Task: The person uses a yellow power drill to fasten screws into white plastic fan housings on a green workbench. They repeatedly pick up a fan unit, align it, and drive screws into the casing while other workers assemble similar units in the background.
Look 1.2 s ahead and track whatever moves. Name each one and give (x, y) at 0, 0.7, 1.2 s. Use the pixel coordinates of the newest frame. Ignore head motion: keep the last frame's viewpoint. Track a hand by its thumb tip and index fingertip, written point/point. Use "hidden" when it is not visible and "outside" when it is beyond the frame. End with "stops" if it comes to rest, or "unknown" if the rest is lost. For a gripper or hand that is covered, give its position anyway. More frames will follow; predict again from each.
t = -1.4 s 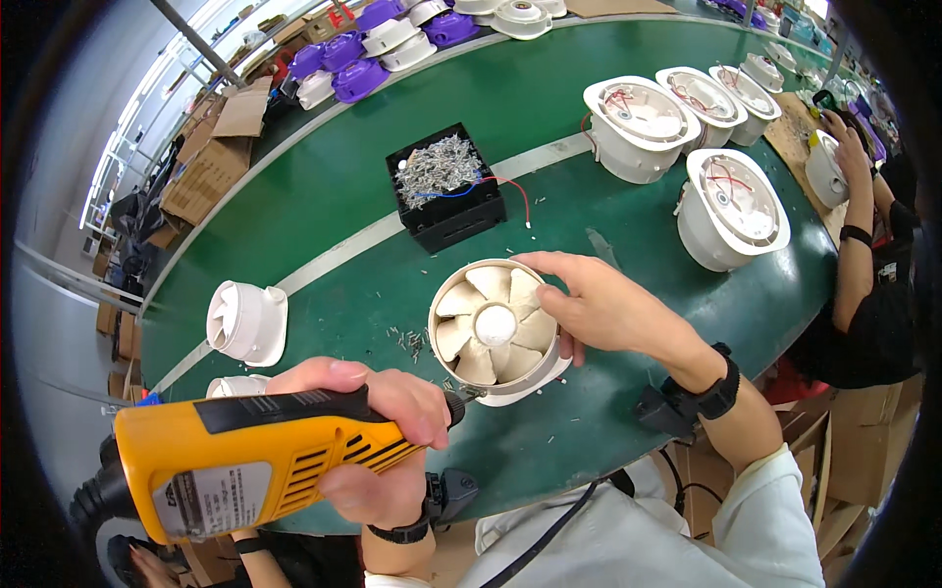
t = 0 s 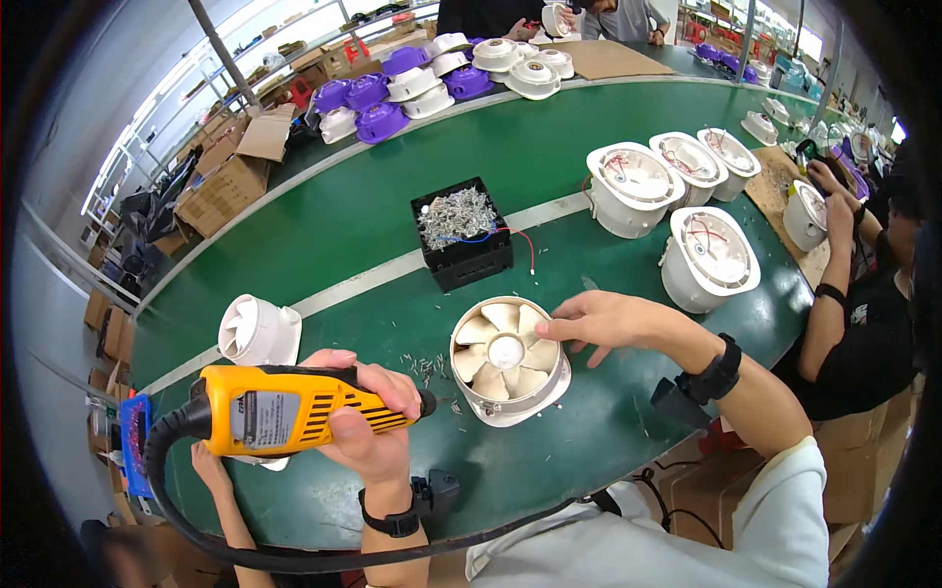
yellow power drill: (302, 409) (454, 319) (433, 318)
left hand: (335, 421)/(341, 350) (468, 363)/(441, 342) (453, 352)/(428, 336)
right hand: (538, 330)/(556, 330) (546, 323)/(551, 349) (535, 319)/(548, 296)

